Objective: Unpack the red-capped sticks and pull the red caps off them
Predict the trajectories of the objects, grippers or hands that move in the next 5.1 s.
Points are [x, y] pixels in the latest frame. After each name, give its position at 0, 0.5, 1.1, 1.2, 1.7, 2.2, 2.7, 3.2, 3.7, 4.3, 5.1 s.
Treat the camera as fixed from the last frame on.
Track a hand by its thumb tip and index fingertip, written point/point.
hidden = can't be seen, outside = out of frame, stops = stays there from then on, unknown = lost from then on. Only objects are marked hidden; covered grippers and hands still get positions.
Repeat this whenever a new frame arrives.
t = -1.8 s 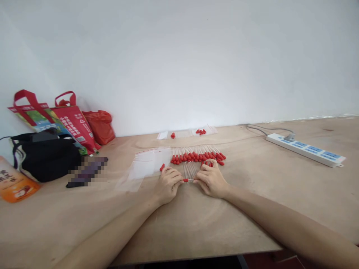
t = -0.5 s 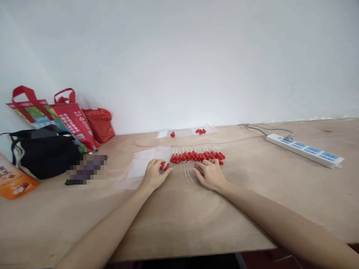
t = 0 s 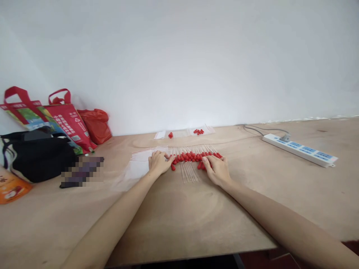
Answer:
red cap: [169, 158] [168, 155] [180, 175] [180, 178] [181, 181] [161, 162] [162, 166] hidden hidden hidden hidden
clear stick: [171, 152] [171, 145] [189, 175] [188, 177] [188, 180] [197, 163] [196, 172] hidden hidden hidden hidden
red cap: hidden hidden hidden hidden hidden hidden hidden hidden [170, 158] [177, 171] [182, 181]
clear stick: hidden hidden hidden hidden hidden hidden hidden hidden hidden [187, 168] [189, 180]
left hand: [174, 156]/[169, 160] [165, 157]/[164, 160] [180, 179]/[181, 174] [182, 180]/[183, 176] [178, 180]/[179, 184] [161, 164]/[163, 159] [166, 166]/[165, 164] [170, 162]/[169, 161] [174, 156]/[172, 159] [173, 173]/[174, 173] [180, 180]/[180, 184]
right hand: [204, 159]/[203, 166] [202, 161]/[201, 159] [192, 176]/[190, 175] [191, 177]/[189, 177] [193, 180]/[191, 182] [200, 166]/[198, 165] [199, 172]/[195, 165] [198, 168]/[198, 168] [206, 167]/[205, 167] [193, 174]/[190, 161] [192, 180]/[192, 182]

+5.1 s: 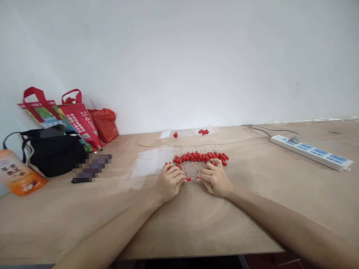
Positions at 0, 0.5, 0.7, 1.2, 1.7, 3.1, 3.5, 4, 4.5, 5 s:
red cap: [188, 179] [176, 172] [169, 163] [169, 164] hidden hidden hidden hidden hidden hidden
clear stick: [195, 179] [204, 173] [202, 167] [200, 173] hidden hidden hidden hidden hidden hidden
red cap: hidden hidden hidden hidden [175, 159] [188, 177] [188, 179] [187, 179] [164, 162] [166, 165]
clear stick: hidden hidden hidden hidden hidden [194, 176] [193, 178] [193, 179] [204, 164] [199, 172]
left hand: [186, 178]/[186, 182] [175, 172]/[178, 175] [167, 164]/[170, 162] [174, 164]/[172, 163] [176, 156]/[172, 163] [188, 176]/[189, 176] [186, 178]/[184, 181] [183, 177]/[183, 181] [163, 164]/[165, 159] [168, 162]/[168, 161]
right hand: [198, 178]/[198, 181] [205, 173]/[204, 176] [207, 168]/[203, 168] [203, 184]/[200, 173] [199, 187]/[197, 173] [196, 177]/[192, 176] [197, 178]/[195, 180] [199, 179]/[197, 181] [209, 167]/[204, 166] [198, 173]/[199, 171]

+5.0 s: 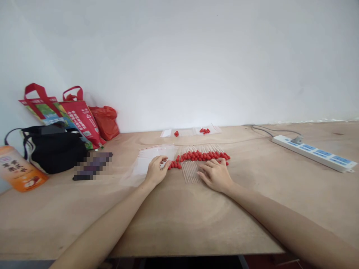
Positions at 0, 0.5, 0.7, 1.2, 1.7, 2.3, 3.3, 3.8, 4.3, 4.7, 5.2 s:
red cap: hidden [176, 157] [173, 154] [189, 171] [191, 176] [189, 176] [168, 166] hidden hidden hidden hidden
clear stick: hidden hidden [176, 146] [197, 171] [197, 176] [195, 177] [201, 172] hidden hidden hidden hidden
red cap: hidden hidden hidden hidden hidden hidden hidden [179, 156] [177, 151] [187, 169] [192, 174]
clear stick: hidden hidden hidden hidden hidden hidden hidden hidden [179, 142] [196, 168] [198, 174]
left hand: [169, 161]/[169, 160] [179, 155]/[175, 164] [175, 153]/[173, 160] [188, 172]/[187, 172] [192, 177]/[192, 175] [185, 175]/[184, 177] [168, 158]/[167, 158] [182, 156]/[178, 162] [178, 152]/[176, 158] [186, 170]/[184, 173] [192, 176]/[193, 173]
right hand: [199, 172]/[200, 171] [201, 167]/[200, 163] [206, 163]/[204, 160] [199, 174]/[196, 166] [198, 176]/[196, 175] [202, 175]/[200, 176] [198, 173]/[202, 172] [203, 165]/[203, 166] [206, 163]/[205, 160] [200, 175]/[197, 161] [199, 175]/[196, 173]

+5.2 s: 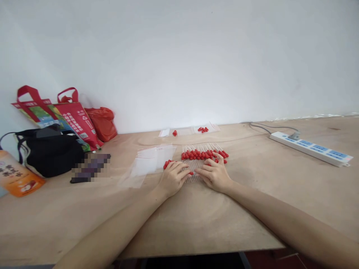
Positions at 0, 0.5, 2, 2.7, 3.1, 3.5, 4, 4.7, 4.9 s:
red cap: [190, 173] [189, 177] [169, 162] hidden hidden hidden hidden hidden hidden
red cap: hidden hidden hidden [184, 152] [184, 152] [183, 159] [189, 173] [191, 178] [191, 179]
clear stick: hidden hidden hidden hidden hidden [190, 153] [198, 173] [198, 178] [198, 178]
left hand: [190, 175]/[192, 172] [188, 176]/[187, 178] [176, 160]/[173, 160] [190, 153]/[185, 154] [188, 152]/[186, 154] [179, 161]/[180, 162] [186, 176]/[188, 172] [188, 178]/[187, 181] [189, 178]/[188, 182]
right hand: [197, 174]/[195, 172] [199, 176]/[197, 176] [196, 176]/[200, 169] [212, 162]/[211, 165] [213, 158]/[214, 162] [213, 157]/[212, 151] [198, 174]/[196, 173] [200, 179]/[198, 179] [200, 179]/[197, 180]

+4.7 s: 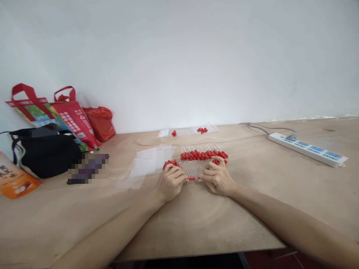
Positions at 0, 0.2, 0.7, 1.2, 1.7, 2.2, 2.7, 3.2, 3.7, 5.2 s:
red cap: [191, 179] [191, 180] [164, 160] [161, 164] hidden hidden hidden hidden hidden hidden
clear stick: [198, 179] [198, 179] [207, 162] [202, 172] hidden hidden hidden hidden hidden hidden
red cap: hidden hidden hidden hidden hidden [178, 152] [188, 171] [189, 175] [168, 169] [162, 163]
clear stick: hidden hidden hidden hidden hidden hidden [197, 171] [196, 175] [209, 162] hidden
left hand: [188, 178]/[187, 181] [189, 178]/[188, 182] [161, 163]/[165, 159] [156, 166]/[160, 159] [172, 156]/[171, 156] [180, 154]/[180, 149] [184, 173]/[187, 166] [190, 175]/[191, 175] [166, 170]/[169, 169] [187, 156]/[187, 154]
right hand: [200, 180]/[198, 179] [200, 180]/[197, 180] [213, 165]/[207, 161] [204, 170]/[204, 169] [211, 154]/[211, 161] [211, 159]/[210, 162] [199, 175]/[195, 168] [197, 175]/[195, 174] [214, 163]/[212, 164] [209, 160]/[209, 159]

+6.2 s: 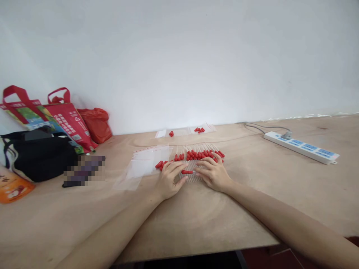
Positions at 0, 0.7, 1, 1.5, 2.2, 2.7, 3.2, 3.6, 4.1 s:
red cap: [187, 172] [187, 177] [187, 177] [160, 160] hidden hidden hidden hidden hidden
clear stick: [196, 173] [194, 176] [194, 176] [206, 162] [204, 172] hidden hidden hidden hidden
red-capped clear stick: hidden hidden hidden [177, 156] [177, 156] [177, 156] [184, 167] [191, 174] [191, 178]
left hand: [187, 176]/[189, 167] [185, 175]/[184, 180] [184, 175]/[184, 180] [159, 162]/[161, 158] [165, 158]/[164, 158] [180, 154]/[174, 159] [183, 169]/[181, 171] [190, 176]/[189, 171] [185, 176]/[187, 179]
right hand: [197, 174]/[193, 171] [199, 175]/[197, 175] [199, 175]/[198, 175] [211, 165]/[206, 163] [205, 164]/[206, 166] [214, 156]/[214, 163] [202, 171]/[200, 156] [198, 174]/[196, 173] [200, 178]/[199, 178]

